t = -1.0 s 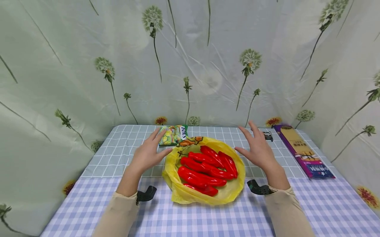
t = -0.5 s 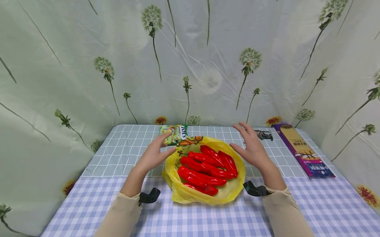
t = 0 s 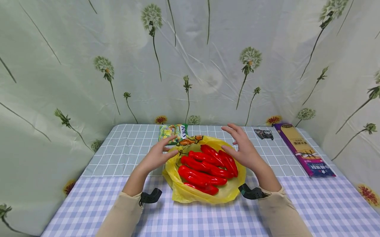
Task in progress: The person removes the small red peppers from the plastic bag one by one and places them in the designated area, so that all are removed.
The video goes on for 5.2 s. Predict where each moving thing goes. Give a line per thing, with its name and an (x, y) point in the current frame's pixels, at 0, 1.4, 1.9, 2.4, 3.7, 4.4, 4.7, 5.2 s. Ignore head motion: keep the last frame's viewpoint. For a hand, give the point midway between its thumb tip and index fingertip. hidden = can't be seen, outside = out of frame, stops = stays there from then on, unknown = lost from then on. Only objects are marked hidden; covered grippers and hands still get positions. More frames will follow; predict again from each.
red pepper: (192, 176) (192, 176) (189, 176) (190, 176) (213, 142) (221, 136) (228, 133) (237, 134)
left hand: (176, 145) (177, 152) stops
right hand: (220, 139) (192, 175) (187, 179) (188, 179) (213, 142) (220, 140) (225, 137) (233, 133)

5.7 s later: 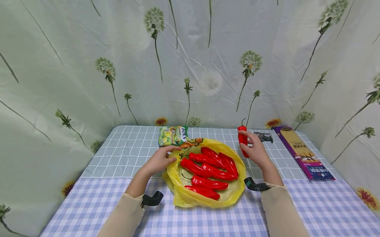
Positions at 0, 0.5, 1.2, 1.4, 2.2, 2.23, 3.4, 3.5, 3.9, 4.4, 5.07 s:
red pepper: (243, 141) (247, 147) (245, 146) (245, 145) (245, 149) stops
right hand: (239, 139) (242, 143) (242, 146) (243, 144) (239, 134) (237, 134) (200, 151) (198, 153) (189, 162) (187, 166) (188, 168)

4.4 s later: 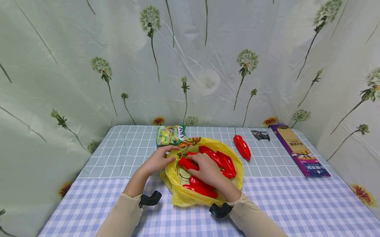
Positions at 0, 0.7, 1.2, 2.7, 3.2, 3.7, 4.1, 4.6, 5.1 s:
red pepper: (190, 165) (191, 166) (194, 164) (220, 138) (236, 130) (247, 131) (251, 135) (254, 140) (252, 144)
right hand: (185, 165) (186, 167) (190, 164) (217, 137) (235, 127) (247, 127) (252, 132) (255, 137) (255, 142)

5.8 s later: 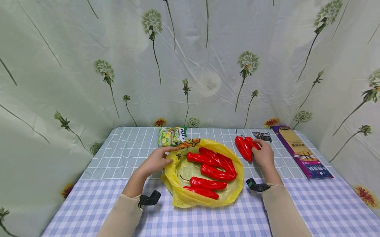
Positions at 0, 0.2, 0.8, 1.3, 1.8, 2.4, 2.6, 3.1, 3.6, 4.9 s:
red pepper: (217, 173) (217, 173) (217, 173) (217, 173) (217, 173) (217, 173) (217, 173) (214, 174) (213, 175) (213, 162)
right hand: (254, 144) (253, 141) (239, 135) (226, 138) (215, 152) (210, 167) (210, 169) (209, 174) (209, 177) (210, 165)

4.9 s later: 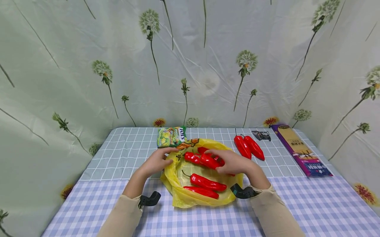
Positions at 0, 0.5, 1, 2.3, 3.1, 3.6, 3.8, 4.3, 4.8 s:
red pepper: (213, 162) (214, 154) (222, 139) (253, 133) (262, 141) (263, 143) (261, 144) stops
right hand: (209, 164) (211, 154) (219, 140) (254, 132) (264, 141) (264, 143) (263, 145) (261, 146) (260, 141)

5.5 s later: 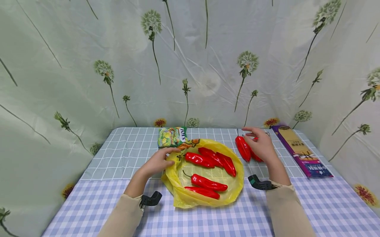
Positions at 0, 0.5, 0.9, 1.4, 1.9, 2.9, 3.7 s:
red pepper: (209, 183) (209, 183) (209, 183) (209, 183) (209, 183) (207, 180) (212, 162)
right hand: (243, 133) (225, 145) (215, 158) (208, 169) (204, 179) (204, 181) (208, 162)

